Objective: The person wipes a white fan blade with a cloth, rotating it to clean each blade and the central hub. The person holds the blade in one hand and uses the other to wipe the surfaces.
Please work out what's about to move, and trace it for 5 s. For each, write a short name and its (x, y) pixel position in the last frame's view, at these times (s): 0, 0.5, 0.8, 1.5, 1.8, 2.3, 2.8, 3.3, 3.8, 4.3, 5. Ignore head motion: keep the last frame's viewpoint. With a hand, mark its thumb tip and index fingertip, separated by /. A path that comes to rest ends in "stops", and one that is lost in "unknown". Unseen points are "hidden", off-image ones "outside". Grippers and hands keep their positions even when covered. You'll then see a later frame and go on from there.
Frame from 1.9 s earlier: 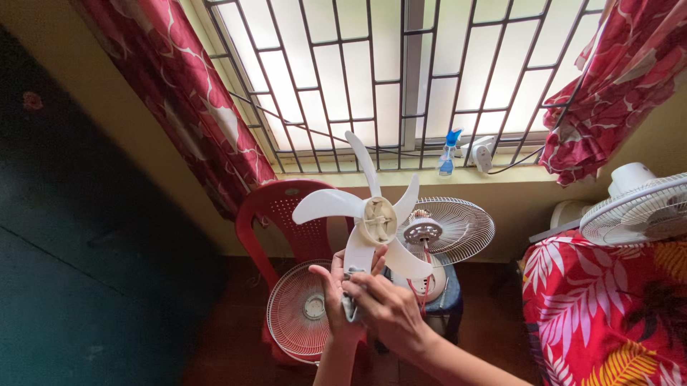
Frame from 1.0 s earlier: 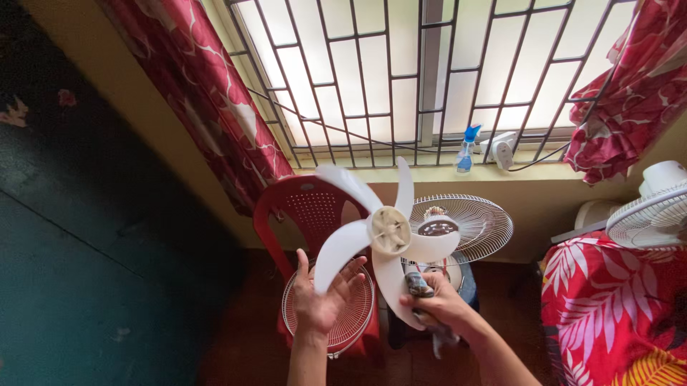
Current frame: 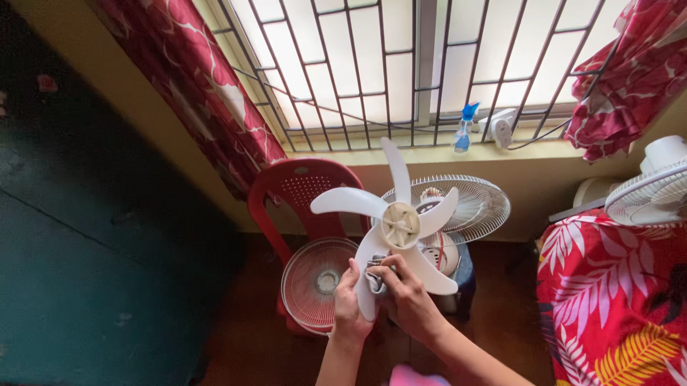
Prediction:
white five-blade fan rotor: (400, 225) (386, 211) (387, 203) (392, 189) (403, 194) (395, 193) (380, 189) (387, 195) (399, 201) (380, 206) (372, 203)
grey patterned cloth: (377, 277) (372, 271) (378, 265) (381, 276) (387, 263) (384, 272) (439, 223) (377, 270) (370, 277) (367, 289) (372, 271)
left hand: (349, 260)/(375, 251) (339, 255)/(363, 245) (340, 245)/(367, 233) (343, 231)/(370, 216) (350, 234)/(379, 224) (342, 229)/(374, 221) (358, 230)/(375, 227) (353, 237)/(375, 224) (330, 243)/(382, 233) (337, 245)/(366, 230) (334, 247)/(357, 228)
right hand: (384, 296)/(371, 271) (375, 284)/(369, 268) (384, 278)/(371, 264) (390, 287)/(373, 274) (400, 273)/(380, 259) (390, 274)/(380, 264) (433, 227)/(441, 214) (390, 278)/(373, 255) (376, 293)/(364, 268) (374, 303)/(361, 282) (379, 280)/(364, 264)

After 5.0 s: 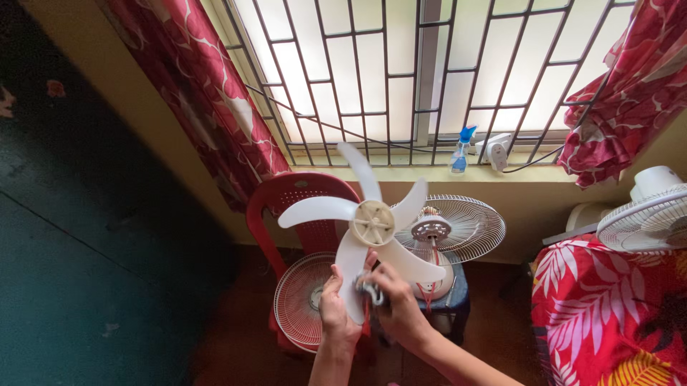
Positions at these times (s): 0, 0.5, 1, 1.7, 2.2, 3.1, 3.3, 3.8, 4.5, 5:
white five-blade fan rotor: (372, 223) (369, 222) (353, 225) (341, 237) (358, 238) (396, 231) (398, 238) (396, 238) (378, 225) (382, 223)
grey patterned cloth: (370, 291) (343, 289) (348, 317) (423, 309) (392, 333) (418, 301) (410, 305) (390, 305) (376, 307) (371, 304)
left hand: (333, 266)/(357, 248) (309, 270)/(362, 256) (305, 275)/(343, 257) (327, 275)/(337, 261) (340, 274)/(350, 259) (386, 272)/(399, 262) (378, 270)/(392, 262) (362, 266)/(387, 255) (342, 257)/(370, 249) (344, 261)/(369, 249)
right hand: (377, 300)/(362, 284) (354, 302)/(341, 279) (362, 324)/(337, 307) (411, 307)/(407, 294) (396, 348)/(375, 326) (398, 283)/(397, 282) (393, 297)/(394, 294) (397, 318)/(382, 292) (383, 314)/(370, 293) (370, 304)/(363, 289)

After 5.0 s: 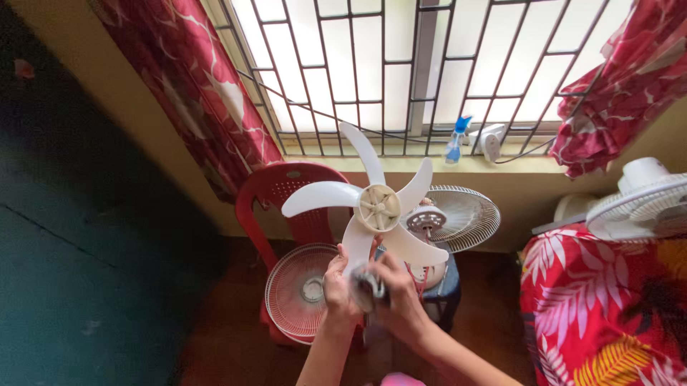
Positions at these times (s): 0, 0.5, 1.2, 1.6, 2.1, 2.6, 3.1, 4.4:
white five-blade fan rotor: (378, 207) (394, 212) (394, 189) (374, 193) (378, 188) (386, 197) (383, 199) (387, 209)
grey patterned cloth: (368, 288) (378, 278) (438, 287) (443, 237) (433, 225) (381, 256) (382, 279) (384, 290)
left hand: (338, 245)/(364, 232) (351, 248)/(378, 238) (360, 228)/(381, 218) (350, 233)/(368, 223) (354, 229)/(372, 218) (356, 233)/(381, 227) (354, 236)/(374, 229) (360, 245)/(381, 241)
right hand: (367, 288)/(360, 273) (373, 285)/(373, 270) (429, 279)/(423, 261) (414, 256)/(437, 224) (416, 229)/(439, 214) (378, 266)/(376, 248) (379, 286)/(376, 275) (373, 276)/(379, 269)

